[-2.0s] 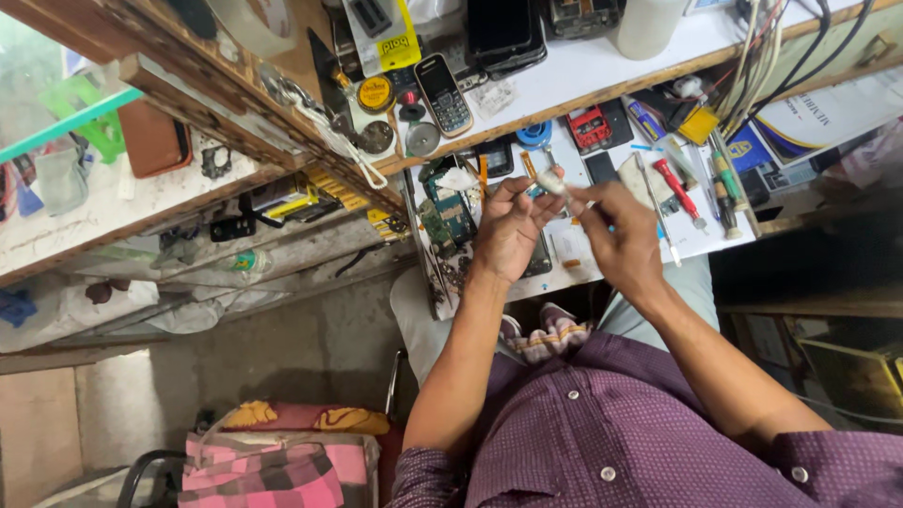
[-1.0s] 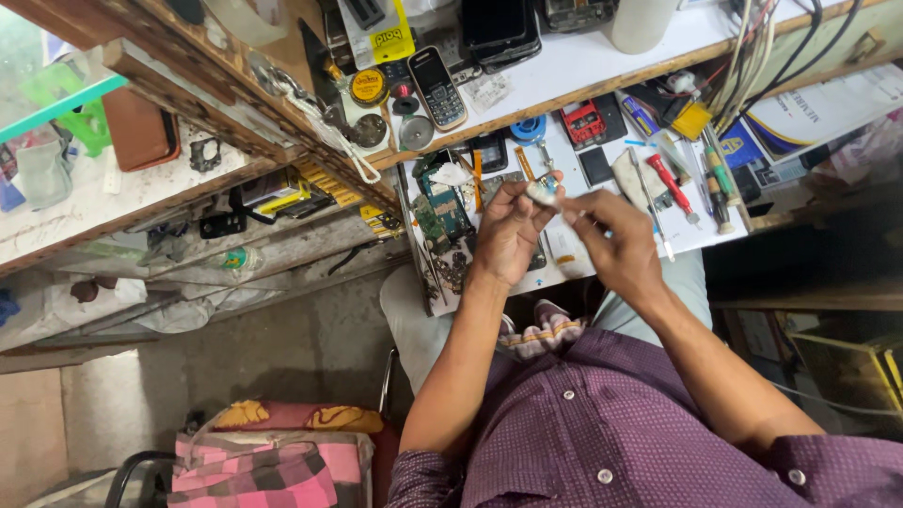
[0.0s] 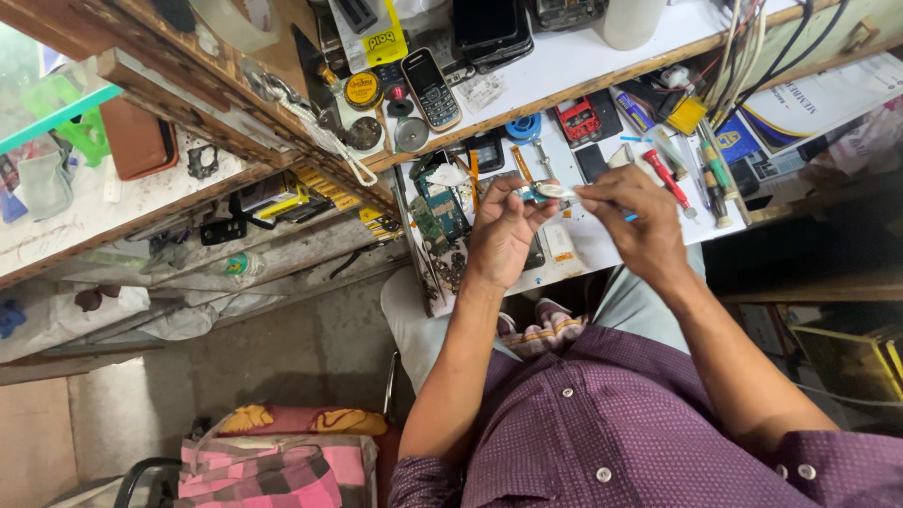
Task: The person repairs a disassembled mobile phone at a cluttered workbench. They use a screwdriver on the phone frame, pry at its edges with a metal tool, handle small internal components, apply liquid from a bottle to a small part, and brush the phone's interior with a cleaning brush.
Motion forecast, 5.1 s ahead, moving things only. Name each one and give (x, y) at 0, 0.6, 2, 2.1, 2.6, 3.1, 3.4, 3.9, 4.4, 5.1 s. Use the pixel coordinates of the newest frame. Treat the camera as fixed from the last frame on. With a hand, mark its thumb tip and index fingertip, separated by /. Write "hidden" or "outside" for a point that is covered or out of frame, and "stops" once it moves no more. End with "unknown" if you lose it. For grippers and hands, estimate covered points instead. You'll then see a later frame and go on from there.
small blue circuit board: (535, 193) (544, 204) (544, 205) (544, 205) (528, 214) (530, 211) (533, 216) (537, 210) (540, 217) (532, 229)
blue and white toothbrush: (595, 202) (598, 206) (583, 226) (584, 225) (599, 212) (576, 237) (591, 213) (583, 233) (592, 219) (609, 203)
left hand: (518, 200)/(527, 186) (532, 209)/(534, 194) (550, 231)/(536, 180) (549, 231)/(538, 181) (520, 233)/(528, 189) (522, 236)/(532, 193) (529, 234)/(536, 192) (532, 233)/(537, 190) (533, 235)/(543, 190) (512, 241)/(543, 207)
right hand: (584, 206)/(576, 190) (592, 209)/(587, 192) (558, 218)/(559, 197) (556, 218)/(558, 198) (578, 214)/(574, 194) (573, 236)/(568, 228) (577, 227)/(572, 221) (582, 224)/(574, 217) (581, 229)/(573, 223) (598, 212)/(590, 195)

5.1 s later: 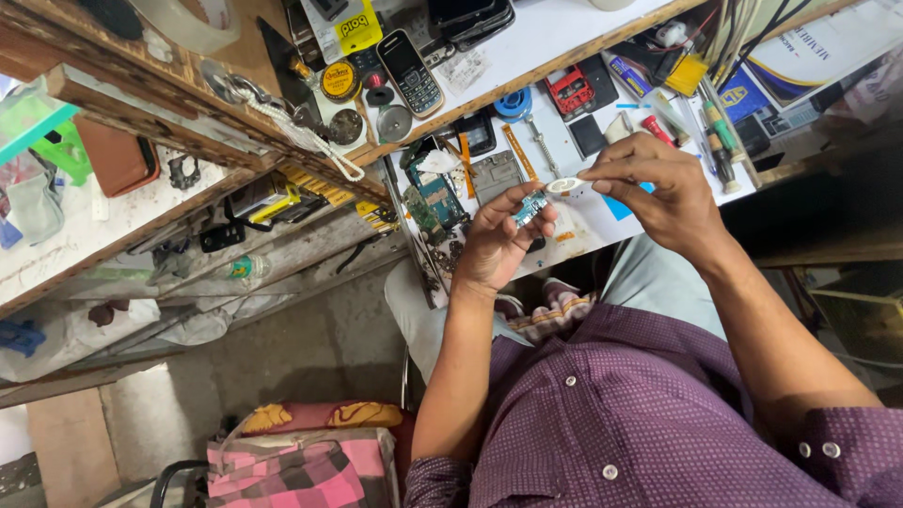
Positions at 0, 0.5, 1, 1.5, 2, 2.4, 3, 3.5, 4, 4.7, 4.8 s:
small blue circuit board: (529, 210) (542, 204) (528, 200) (529, 196) (533, 194) (538, 195) (536, 196) (484, 181) (462, 215) (470, 226) (472, 225)
blue and white toothbrush: (607, 178) (596, 186) (609, 178) (581, 217) (591, 197) (594, 189) (589, 185) (625, 170) (621, 191) (600, 237) (591, 239)
left hand: (509, 225)/(540, 186) (522, 224)/(553, 189) (514, 221)/(532, 178) (520, 218)/(529, 171) (527, 215)/(538, 168) (530, 216)/(539, 171) (524, 219)/(537, 172) (483, 205)/(478, 161) (458, 228)/(451, 212) (472, 224)/(466, 227) (481, 227)/(474, 232)
right hand: (596, 188)/(586, 170) (590, 199)/(574, 187) (598, 185)/(590, 166) (570, 219)/(562, 204) (578, 209)/(571, 195) (580, 208)/(572, 195) (583, 195)/(579, 190) (611, 180)/(607, 164) (608, 194)/(606, 181) (568, 237)/(560, 227) (560, 244)/(555, 232)

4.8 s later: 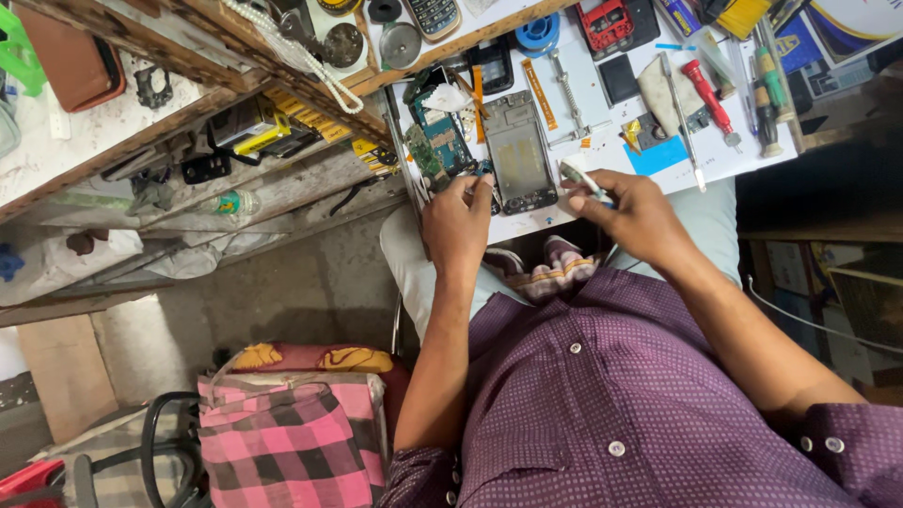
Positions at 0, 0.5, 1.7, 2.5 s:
blue and white toothbrush: (607, 199) (599, 200) (616, 166) (590, 177)
grey phone frame: (519, 152) (519, 153) (519, 96) (521, 105)
left hand: (488, 177)/(481, 182) (501, 186)/(489, 182) (506, 98)/(540, 69) (519, 113)/(531, 79)
right hand: (573, 202)/(569, 188) (562, 201)/(556, 186) (574, 168)/(563, 128) (572, 147)/(570, 150)

